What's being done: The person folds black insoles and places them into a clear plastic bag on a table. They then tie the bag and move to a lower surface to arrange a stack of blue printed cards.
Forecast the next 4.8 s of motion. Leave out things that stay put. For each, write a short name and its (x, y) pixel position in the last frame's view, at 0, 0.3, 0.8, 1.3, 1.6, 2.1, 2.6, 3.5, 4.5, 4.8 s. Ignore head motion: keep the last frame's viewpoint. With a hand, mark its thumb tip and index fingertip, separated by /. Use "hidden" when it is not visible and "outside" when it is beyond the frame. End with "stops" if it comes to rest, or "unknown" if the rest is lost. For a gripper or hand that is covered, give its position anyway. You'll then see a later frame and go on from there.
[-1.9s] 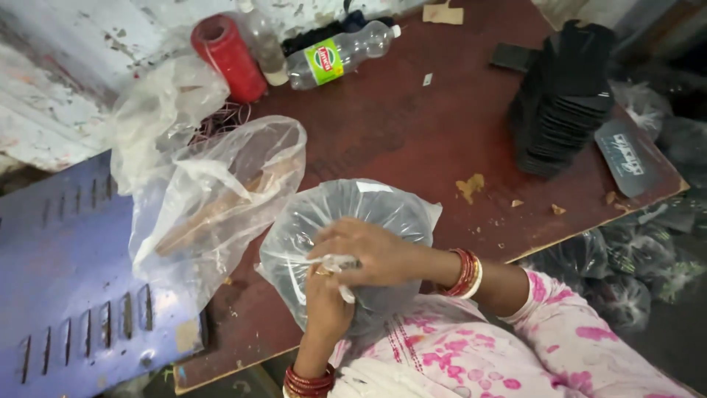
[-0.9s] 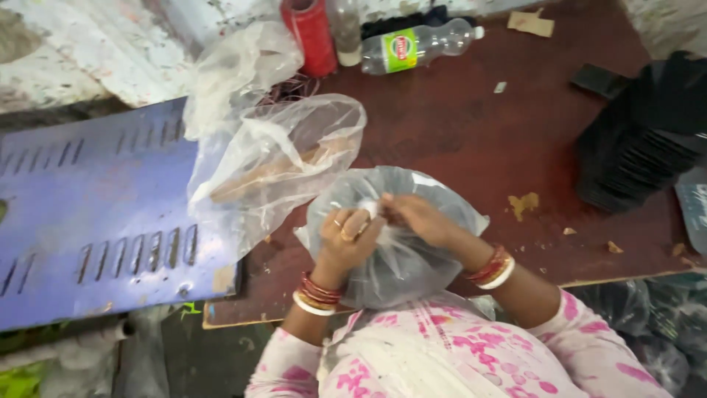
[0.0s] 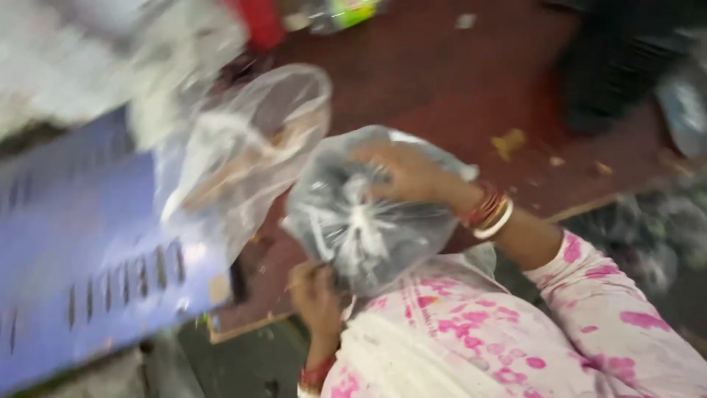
knotted clear plastic bag full of black pieces: (373, 210) (379, 209) (584, 302) outside outside hidden hidden hidden hidden hidden
clear plastic bag with brown tape strip: (245, 160) (245, 160) (245, 160) (245, 160) (245, 160) (245, 160) (245, 160) (332, 174) (448, 163) (511, 72)
left hand: (322, 268)/(320, 263) (297, 255)/(309, 243) (386, 245)/(386, 213) (454, 235)/(451, 221) (482, 267)/(481, 252) (495, 280)/(482, 268) (475, 301)/(463, 298) (341, 270)/(295, 269) (330, 176)/(331, 171) (334, 175)/(334, 167)
right hand: (361, 201)/(351, 165) (381, 277)/(384, 253) (632, 347)/(657, 332) outside outside (633, 189)/(623, 174) (542, 227)/(525, 217) (387, 128)/(388, 127) (486, 39)/(482, 33) (643, 67)/(621, 69)

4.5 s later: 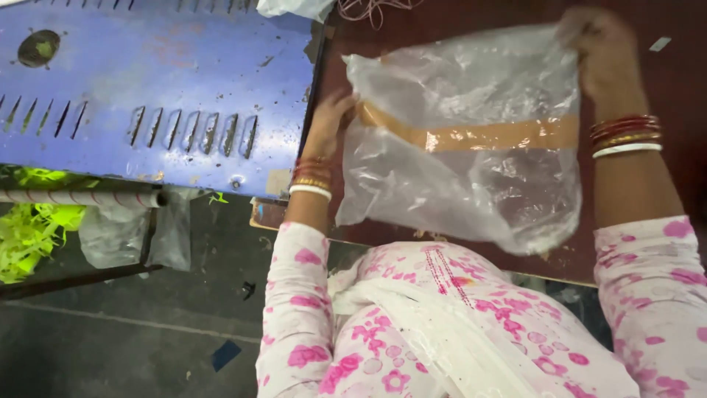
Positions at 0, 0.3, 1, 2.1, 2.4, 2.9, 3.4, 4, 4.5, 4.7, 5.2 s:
clear plastic bag with brown tape strip: (464, 138) (574, 62) (498, 151) (505, 151) (504, 154) (501, 148) (504, 142) (520, 148) (494, 176) (509, 191) (505, 196)
left hand: (347, 94)/(351, 91) (346, 83)/(350, 76) (424, 150)/(423, 125) (496, 232)/(481, 203) (493, 228)/(477, 207) (481, 222)/(473, 203) (490, 214)/(475, 196) (466, 203)/(466, 192) (403, 192)/(402, 175) (430, 225)/(430, 205) (416, 228)/(422, 208)
right hand: (577, 34)/(576, 25) outside/(690, 131) (471, 263)/(468, 261) (502, 233)/(505, 217) (511, 231)/(516, 221) (593, 176)/(634, 138) (605, 159)/(624, 133) (630, 141)/(633, 133) (605, 179)/(597, 170) (621, 185)/(619, 172) (622, 211)/(621, 188)

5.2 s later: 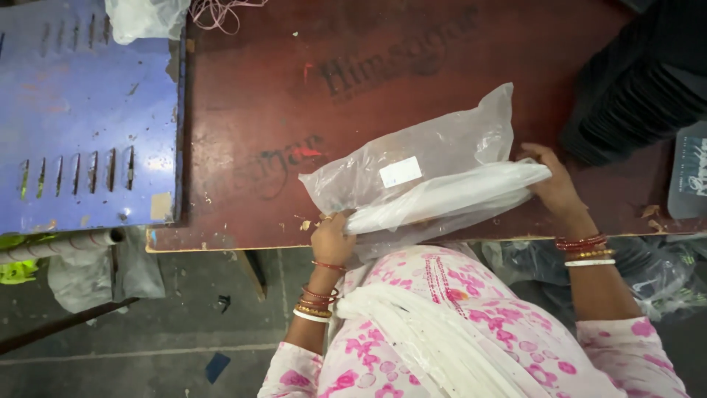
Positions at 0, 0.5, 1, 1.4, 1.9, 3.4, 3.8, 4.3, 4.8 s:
clear plastic bag with brown tape strip: (425, 182) (410, 181) (407, 141) (396, 155) (376, 148) stops
black insole piece with tape tab: hidden (687, 41) (687, 41) (687, 41) (687, 41) (550, 233) (547, 247) (526, 249) (488, 250)
left hand: (347, 230)/(350, 209) (309, 196)/(309, 178) (338, 156)/(348, 158) (355, 144)/(339, 131) (618, 38)/(598, 55) (526, 190)/(534, 179) (517, 207)/(528, 191) (402, 154)/(402, 147) (440, 197)/(445, 199)
right hand: (525, 177)/(519, 156) (516, 187)/(509, 166) (473, 110)/(484, 81) (426, 181)/(411, 176) (665, 62)/outside (531, 208)/(530, 193) (532, 212)/(531, 211) (519, 219)/(515, 208) (476, 221)/(470, 209)

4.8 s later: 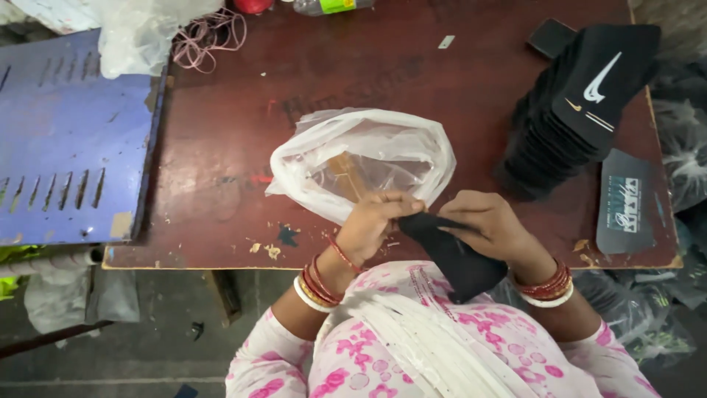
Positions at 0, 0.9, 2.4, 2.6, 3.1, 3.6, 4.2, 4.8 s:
clear plastic bag with brown tape strip: (362, 164) (389, 169) (392, 149) (392, 149) (392, 149) (371, 161) (395, 147) (412, 163)
black insole piece with tape tab: (458, 254) (405, 154) (408, 144) (408, 144) (408, 144) hidden hidden hidden
tall stack of black logo insoles: (583, 97) (583, 97) (589, 113) (586, 115) (557, 177) (458, 148) (394, 174) (418, 155)
left hand: (415, 204)/(421, 207) (376, 249)/(377, 242) (590, 109)/(555, 88) (577, 128)/(556, 84) (540, 202)/(514, 119) (352, 159)/(347, 153) (335, 136)/(338, 123) (364, 218)/(367, 206)
right hand: (448, 226)/(442, 215) (405, 128)/(403, 110) (594, 127)/(594, 116) (582, 142)/(598, 116) (562, 215)/(561, 184) (469, 186)/(456, 175) (398, 196)/(418, 140) (402, 147)/(424, 106)

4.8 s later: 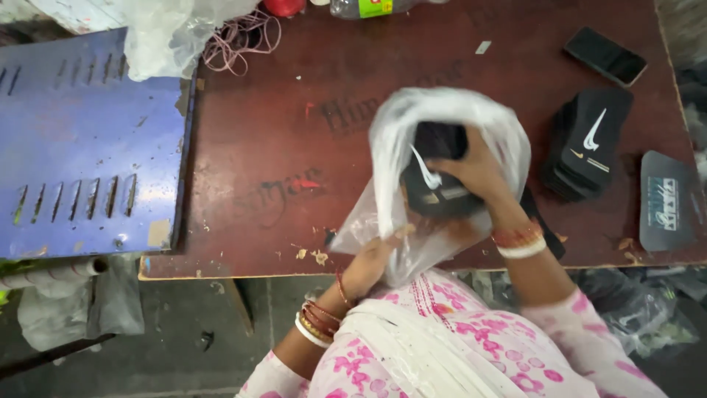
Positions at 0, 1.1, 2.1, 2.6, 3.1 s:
clear plastic bag with brown tape strip: (431, 177) (381, 152) (381, 152) (381, 152) (389, 176)
tall stack of black logo insoles: (436, 168) (397, 142) (397, 142) (397, 142) hidden
short stack of black logo insoles: (585, 142) (585, 142) (596, 148) (614, 149) (402, 113)
single black insole piece: hidden (648, 118) (577, 124) (608, 135) (411, 98)
left hand: (383, 234)/(386, 221) (528, 186)/(528, 169) (596, 135)/(579, 147) (581, 158)/(554, 135) (321, 154)/(318, 158)
right hand: (425, 163)/(445, 119) (620, 138)/(638, 140) (602, 148)/(589, 161) (582, 170)/(575, 159) (404, 149)/(422, 113)

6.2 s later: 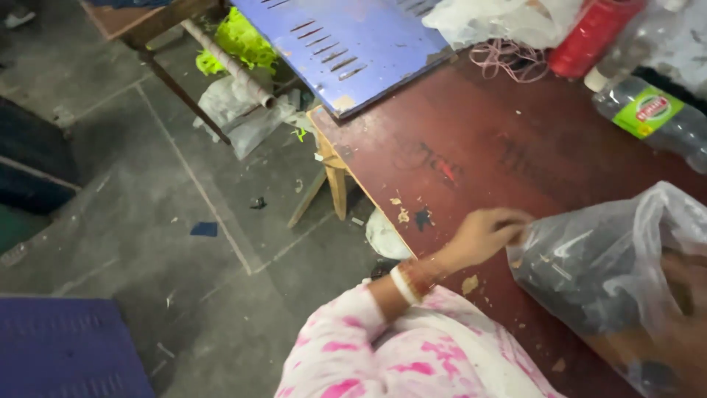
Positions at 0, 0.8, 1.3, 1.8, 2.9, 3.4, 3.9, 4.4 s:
clear plastic bag with brown tape strip: (619, 276) (545, 308) hidden hidden hidden hidden hidden hidden
tall stack of black logo insoles: (585, 276) (551, 323) hidden hidden hidden hidden hidden hidden
left hand: (518, 226)/(527, 217) (386, 261)/(397, 255) (316, 251)/(316, 237) (231, 201)/(232, 176) (109, 142)/(102, 119) (114, 94)/(116, 71) (23, 122)/outside (102, 286)/(103, 286)
right hand: (663, 281)/(653, 270) (390, 263)/(390, 251) (324, 232)/(310, 222) (230, 186)/(222, 174) (117, 123)/(116, 111) (130, 70)/(130, 54) (146, 125)/(144, 109) (267, 97)/(268, 96)

